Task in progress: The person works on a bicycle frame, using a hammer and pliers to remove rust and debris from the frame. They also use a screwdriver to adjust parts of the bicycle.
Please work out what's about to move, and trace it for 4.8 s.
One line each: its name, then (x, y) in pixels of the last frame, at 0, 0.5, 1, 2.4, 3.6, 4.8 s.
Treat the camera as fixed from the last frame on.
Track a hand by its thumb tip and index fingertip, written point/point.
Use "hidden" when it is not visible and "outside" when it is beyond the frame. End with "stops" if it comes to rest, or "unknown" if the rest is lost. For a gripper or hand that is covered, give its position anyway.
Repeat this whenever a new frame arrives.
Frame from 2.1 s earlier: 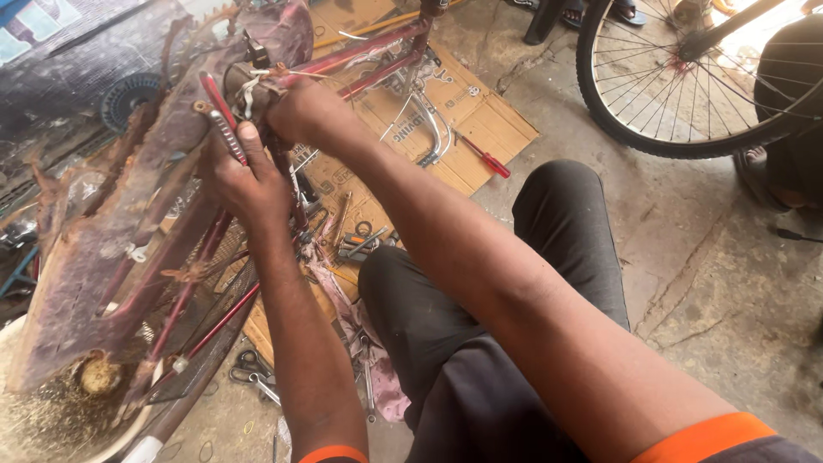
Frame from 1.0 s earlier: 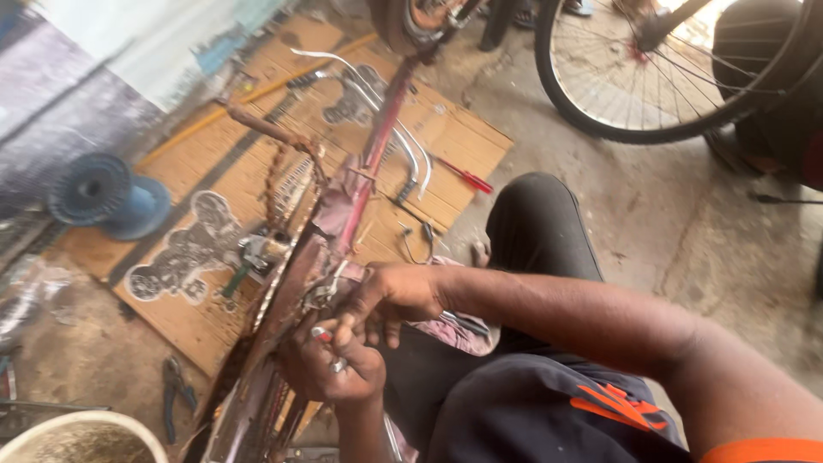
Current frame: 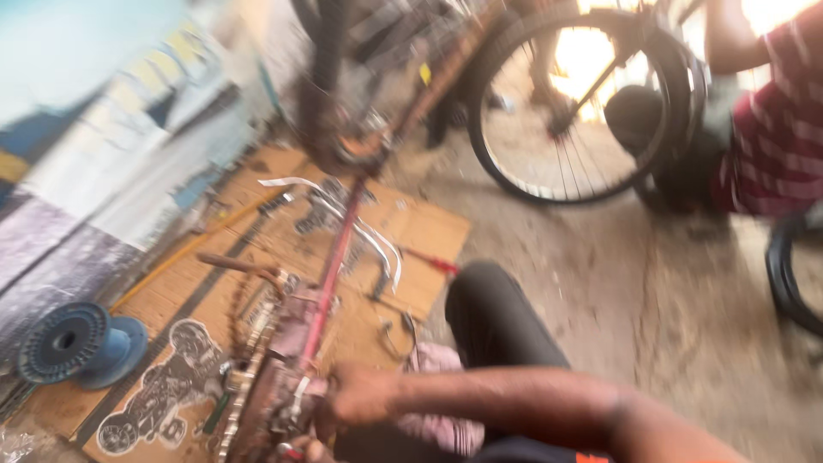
rusty maroon bicycle: (309, 328) (308, 334) (311, 350) (156, 431) (120, 416) (120, 416)
red-handled pliers: (296, 453) (340, 460) outside (152, 432) (208, 234) (190, 253)
left hand: (304, 413)/(304, 413) (342, 438)/(348, 432) (361, 455)/(359, 450) (133, 430)/(175, 407) (227, 214)/(226, 229) (205, 253)/(228, 254)
right hand: (323, 429)/(319, 423) (363, 425)/(353, 444) (386, 446)/(385, 438) (349, 363)/(346, 358) (229, 177)/(158, 162) (221, 201)/(151, 205)

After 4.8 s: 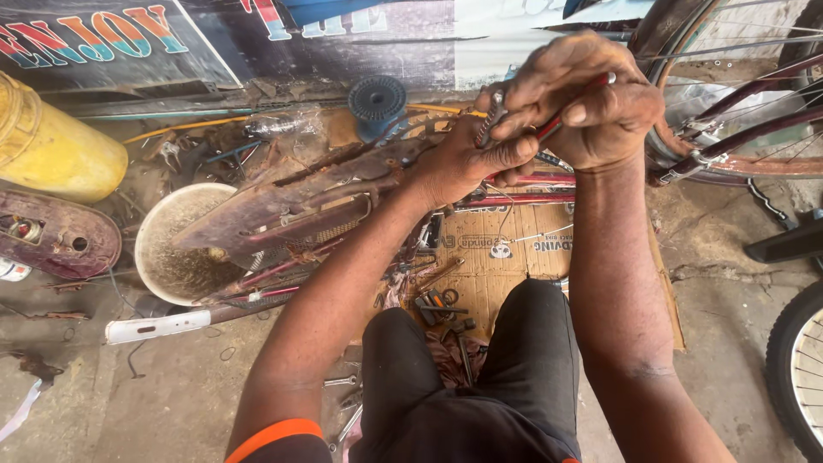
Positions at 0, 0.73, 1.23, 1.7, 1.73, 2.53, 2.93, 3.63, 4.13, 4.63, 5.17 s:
red-handled pliers: (521, 132) (510, 122) (540, 132) hidden hidden hidden (558, 142) (562, 134) (572, 139) (583, 144) hidden
left hand: (529, 143)/(532, 156) (518, 167)/(502, 120) (559, 173)/(544, 144) (446, 179)/(458, 152) (412, 179)/(428, 153) (384, 173)/(402, 169) (566, 168)/(553, 152) (580, 176)/(557, 153) (352, 192)/(370, 151) (591, 186)/(550, 186) (407, 171)/(419, 170)
right hand: (587, 119)/(551, 77) (492, 56)/(482, 67) (601, 82)/(554, 93) (411, 174)/(346, 170) (365, 200)/(295, 217) (317, 172)/(296, 157) (625, 101)/(563, 101) (628, 99)/(569, 108) (274, 186)/(284, 187) (685, 99)/(615, 91) (338, 149)/(334, 155)

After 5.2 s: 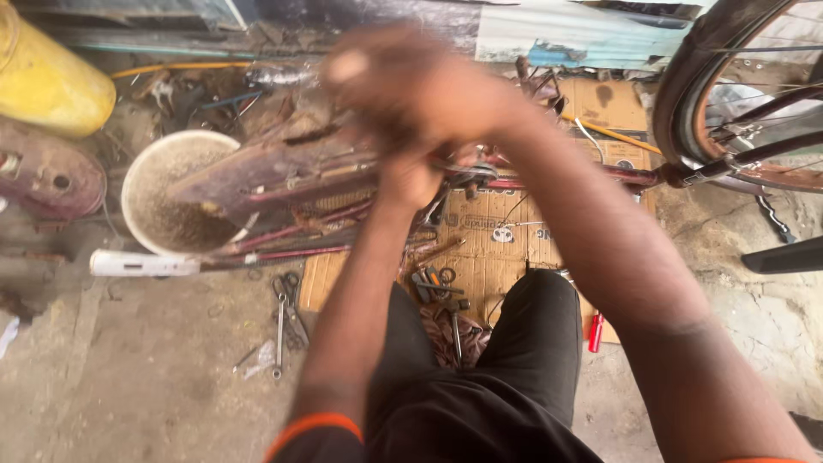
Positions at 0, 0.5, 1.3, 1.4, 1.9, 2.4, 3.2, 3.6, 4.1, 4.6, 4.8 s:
rusty maroon bicycle: (463, 167) (463, 167) (463, 167) (463, 167) (463, 167) (513, 143) (499, 163) stops
red-handled pliers: hidden hidden (562, 107) (611, 125) (449, 125) (453, 119) (456, 112) (497, 118) (545, 107) (571, 128) (581, 136)
left hand: (436, 142)/(448, 142) (565, 150)/(550, 167) (562, 145)/(552, 139) (611, 153)/(577, 157) (481, 129)/(486, 130) (485, 126)/(489, 124) (496, 119)/(502, 115) (536, 134)/(542, 117) (561, 136)/(545, 94) (506, 150)/(510, 145) (495, 147)/(491, 133)
right hand: (365, 108)/(357, 115) (606, 62)/(543, 55) (562, 108)/(524, 82) (703, 82)/(655, 63) (540, 130)/(575, 74) (562, 98)/(558, 76) (584, 51)/(588, 41) (536, 80)/(502, 44) (607, 55)/(550, 75) (416, 126)/(405, 94) (435, 78)/(404, 78)

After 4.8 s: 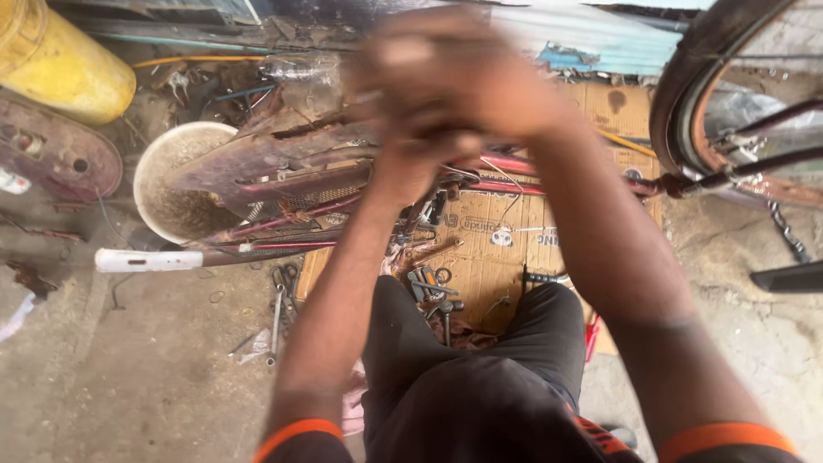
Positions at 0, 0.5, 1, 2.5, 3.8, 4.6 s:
rusty maroon bicycle: (463, 174) (463, 174) (463, 174) (450, 158) (456, 160) (438, 159)
red-handled pliers: (567, 142) (589, 160) hidden (388, 164) (394, 164) (384, 167)
left hand: (478, 148)/(477, 134) (580, 206)/(560, 179) (394, 178)/(410, 150) (378, 160)/(412, 169) (389, 169)/(420, 178) (383, 167)/(415, 176)
right hand: (402, 80)/(379, 79) (666, 143)/(648, 113) (266, 141)/(273, 157) (488, 179)/(449, 203) (478, 203)/(485, 216) (464, 197)/(478, 208)

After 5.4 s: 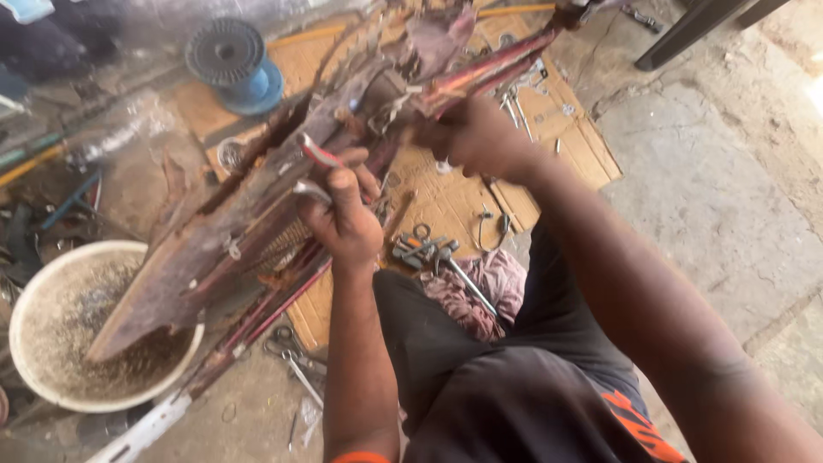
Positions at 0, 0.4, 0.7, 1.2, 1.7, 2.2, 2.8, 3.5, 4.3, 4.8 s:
rusty maroon bicycle: (386, 116) (386, 124) (386, 119) (380, 119) (378, 121) (358, 145) (359, 125) (348, 129) (354, 127) (390, 185)
red-handled pliers: (328, 177) (317, 179) (319, 184) (311, 182) (397, 225) (499, 217) (470, 196) stops
steel claw hammer: (469, 286) (469, 286) (469, 286) (469, 286) (469, 286) (469, 286) (480, 297) (478, 291) (460, 278) (463, 248)
small dark metal ring nut: hidden (474, 174) (539, 211) stops
left hand: (340, 173)/(363, 156) (324, 174)/(350, 160) (332, 178)/(354, 160) (322, 177)/(346, 159) (414, 205)/(421, 201) (323, 182)/(307, 186) (330, 164)/(319, 170) (333, 172)/(313, 181) (305, 177)/(296, 188) (316, 204)/(318, 226)
right hand: (405, 148)/(414, 142) (449, 195)/(470, 189) (464, 152)/(471, 137) (459, 104)/(466, 79) (412, 246)/(414, 216) (472, 195)/(468, 215) (454, 292)/(458, 284) (465, 295)/(475, 293) (438, 305)/(446, 290) (470, 288)/(472, 274)

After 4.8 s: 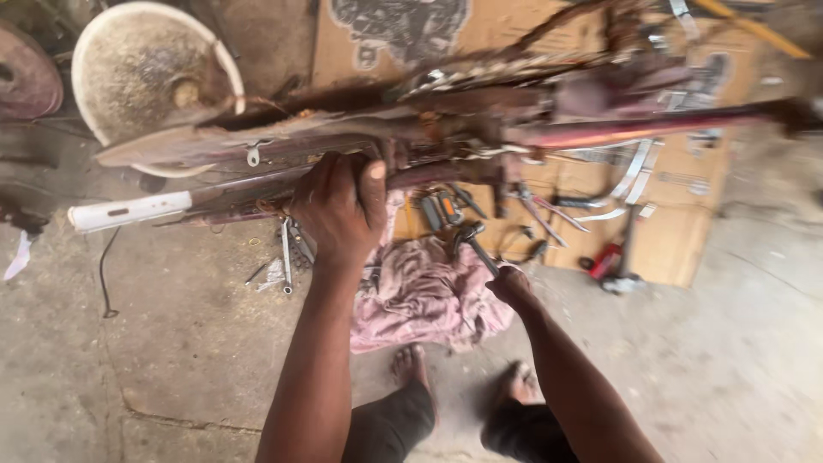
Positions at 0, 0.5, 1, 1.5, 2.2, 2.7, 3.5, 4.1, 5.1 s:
rusty maroon bicycle: (476, 141) (525, 114) (525, 114) (525, 114) (572, 125) (572, 108) (609, 242) (530, 285) (528, 228)
steel claw hammer: (489, 261) outside hidden hidden hidden hidden hidden hidden hidden
left hand: (373, 160)/(366, 172) (412, 338)/(384, 315) outside outside unknown
right hand: (470, 287)/(482, 275) outside outside outside unknown

